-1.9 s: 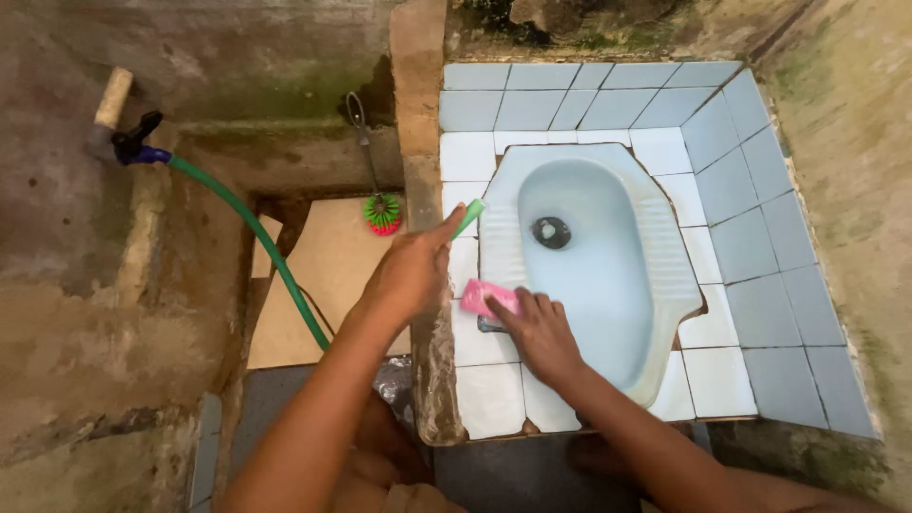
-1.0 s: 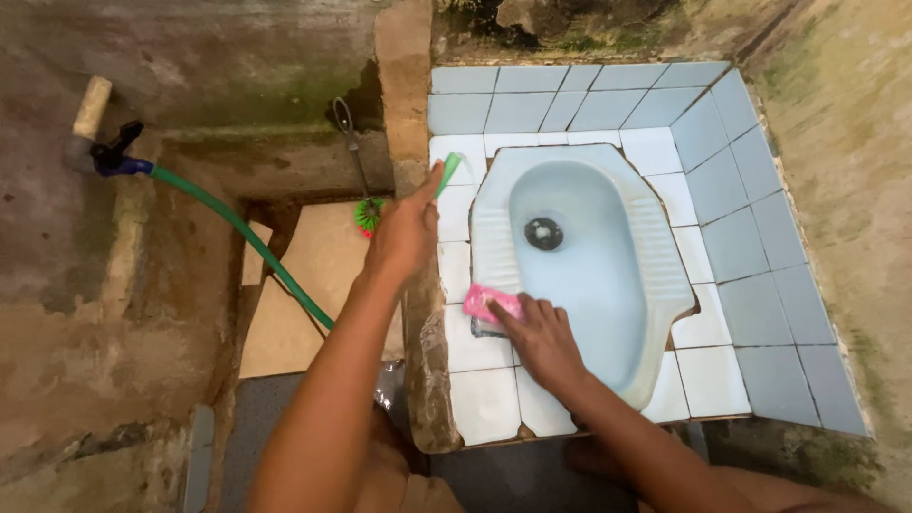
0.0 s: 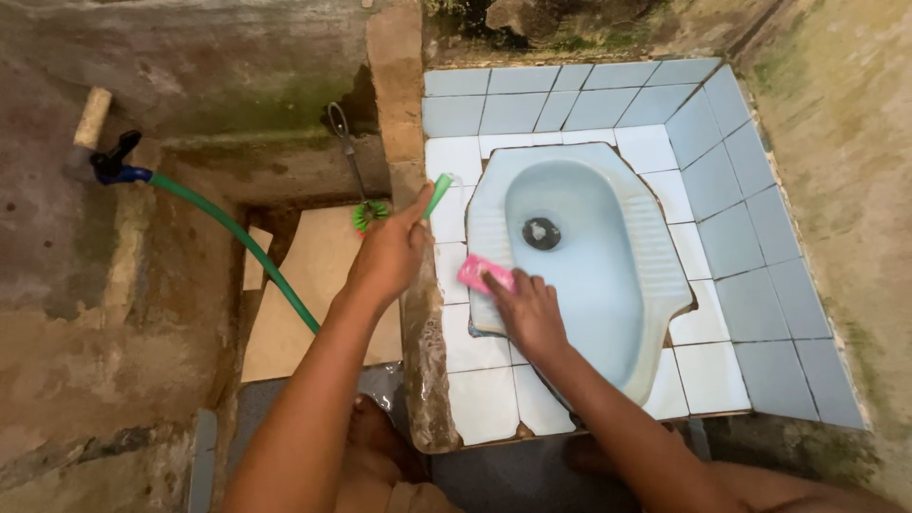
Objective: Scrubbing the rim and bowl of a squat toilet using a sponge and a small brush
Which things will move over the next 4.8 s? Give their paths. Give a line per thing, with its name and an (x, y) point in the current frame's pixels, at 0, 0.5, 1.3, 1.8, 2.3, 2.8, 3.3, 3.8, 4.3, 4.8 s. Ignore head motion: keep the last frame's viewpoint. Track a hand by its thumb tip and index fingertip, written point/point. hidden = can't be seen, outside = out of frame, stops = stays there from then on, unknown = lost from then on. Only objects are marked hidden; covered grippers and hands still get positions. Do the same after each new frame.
green water hose: (284, 286) (283, 294) (286, 304) (286, 304) (288, 308) (284, 319) (278, 328) stops
pink scrub brush: (487, 278) (487, 256) (496, 270) (507, 304) (500, 312) (500, 289) (510, 337) (528, 374) (514, 352) (510, 295)
left hand: (419, 234)/(438, 191) (429, 253)/(452, 217) (453, 281)/(486, 243) (454, 277)/(486, 243) (457, 284)/(489, 250) (460, 311)/(493, 284) (456, 331)/(490, 308) (464, 337)/(497, 314) (471, 340)/(504, 316) (462, 318)/(496, 288)
right hand: (499, 303)/(485, 277) (501, 281)/(486, 254) (511, 294)/(496, 264) (524, 329)/(502, 304) (515, 333)/(495, 309) (510, 312)/(492, 289) (538, 354)/(505, 334) (556, 390)/(525, 372) (540, 366)/(509, 350) (527, 315)/(503, 291)

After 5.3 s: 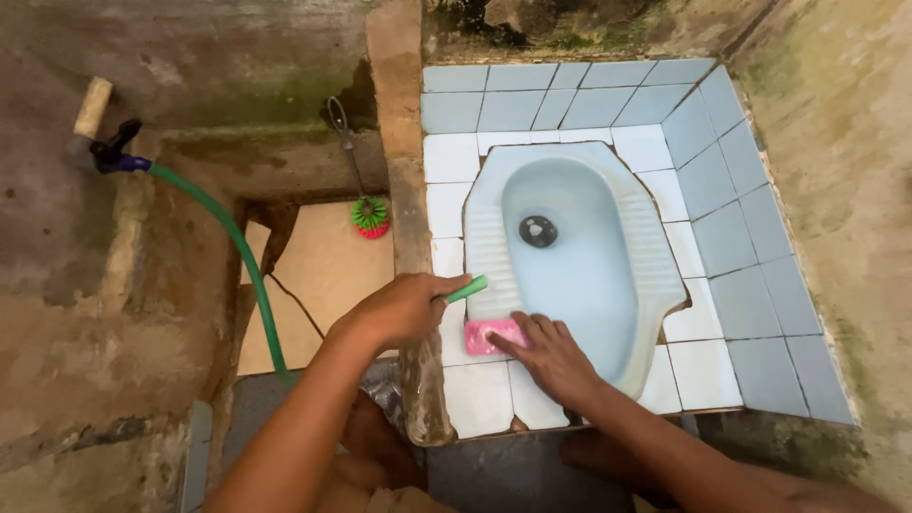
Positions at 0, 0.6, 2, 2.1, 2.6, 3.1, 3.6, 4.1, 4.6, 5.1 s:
green water hose: (264, 304) (274, 303) (274, 279) (275, 284) (275, 311) (274, 317) (272, 314) (273, 307) (272, 304) (249, 318)
pink scrub brush: (496, 336) (484, 323) (480, 233) (481, 250) (473, 308) stops
left hand: (435, 305)/(470, 284) (430, 291)/(470, 258) (431, 241)/(453, 201) (430, 247)/(451, 205) (427, 269)/(448, 233) (424, 279)/(453, 243) (426, 270)/(449, 229) (427, 274)/(455, 234) (426, 273)/(454, 235) (400, 293)/(430, 267)
right hand: (530, 349)/(489, 336) (512, 339)/(476, 322) (494, 255)/(481, 231) (499, 275)/(480, 251) (489, 334)/(470, 306) (503, 318)/(499, 274) (694, 307)/(632, 248) (569, 324)/(580, 339) (526, 319)/(523, 276) (482, 339)/(475, 309)

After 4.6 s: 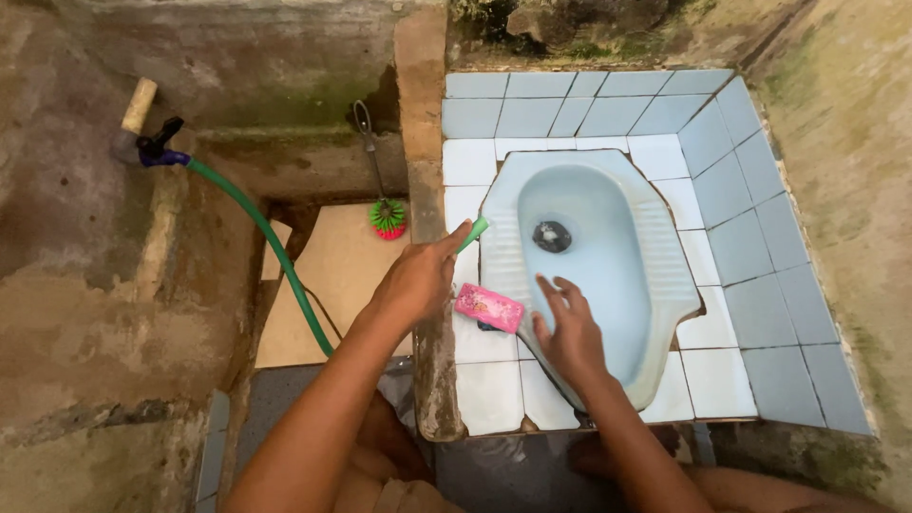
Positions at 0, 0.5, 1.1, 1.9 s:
green water hose: (298, 289) (275, 303) (274, 309) (284, 301)
pink scrub brush: (489, 308) (481, 308) (480, 317) (477, 288)
left hand: (444, 266)/(472, 231) (418, 285)/(447, 262) (420, 305)/(446, 279) (422, 292)/(451, 267)
right hand: (538, 319)/(537, 276) (495, 338)/(489, 308) (494, 347)/(489, 318) (488, 317)/(486, 289)

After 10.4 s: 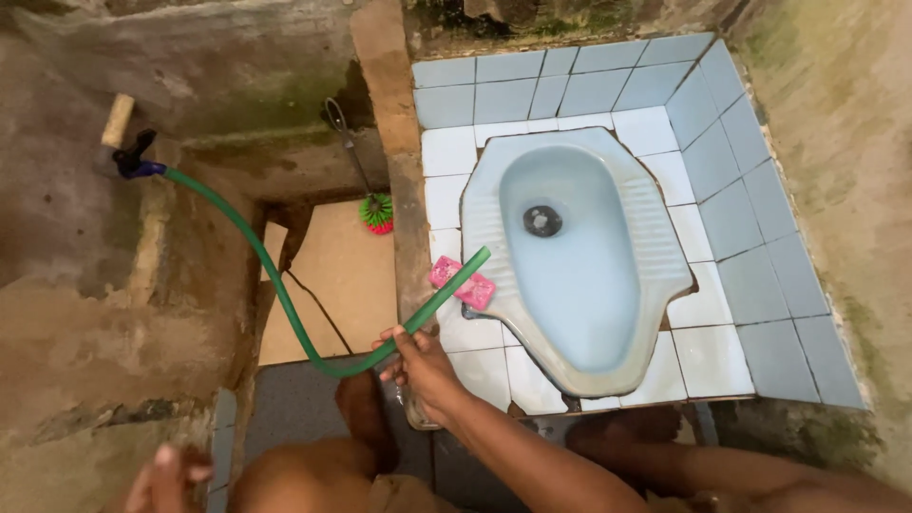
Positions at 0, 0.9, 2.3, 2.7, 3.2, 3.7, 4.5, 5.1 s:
green water hose: (284, 296) (297, 298) (247, 300) (252, 293) (263, 292) (273, 286) (266, 289) (291, 300)
pink scrub brush: (463, 284) (463, 284) (463, 303) (445, 274) (459, 351) (467, 309) (481, 318) (503, 295)
right hand: (396, 327)/(383, 337) (418, 344)/(422, 340) (484, 328)/(466, 305) (460, 301)/(446, 278) (481, 378)/(458, 348) (486, 336)/(464, 314) (501, 345)/(476, 322) (524, 316)/(496, 294)

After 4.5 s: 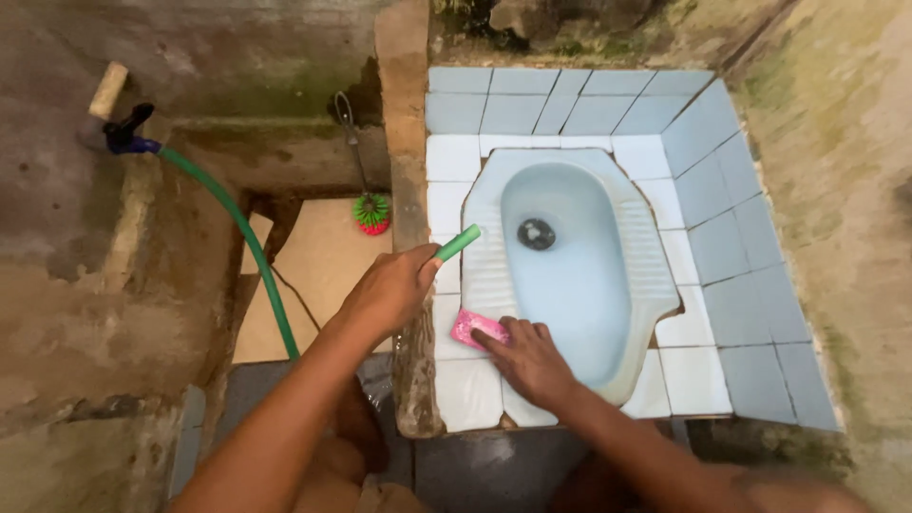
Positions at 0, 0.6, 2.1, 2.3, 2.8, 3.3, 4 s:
green water hose: (271, 288) (301, 302) (287, 276) (291, 274) (288, 287) (285, 294) (286, 299)
pink scrub brush: (482, 331) (506, 308) (494, 264) (487, 300) (503, 312) (507, 311) (521, 336)
left hand: (436, 266)/(443, 254) (451, 271)/(458, 263) (431, 246)/(438, 247) (431, 245)/(435, 238) (434, 269)/(442, 261) (439, 279)/(451, 270) (448, 292)/(459, 283)
right hand: (496, 359)/(473, 334) (521, 330)/(494, 306) (510, 291)/(483, 269) (510, 319)/(477, 300) (529, 334)/(496, 313) (534, 335)/(501, 314) (549, 357)/(515, 336)

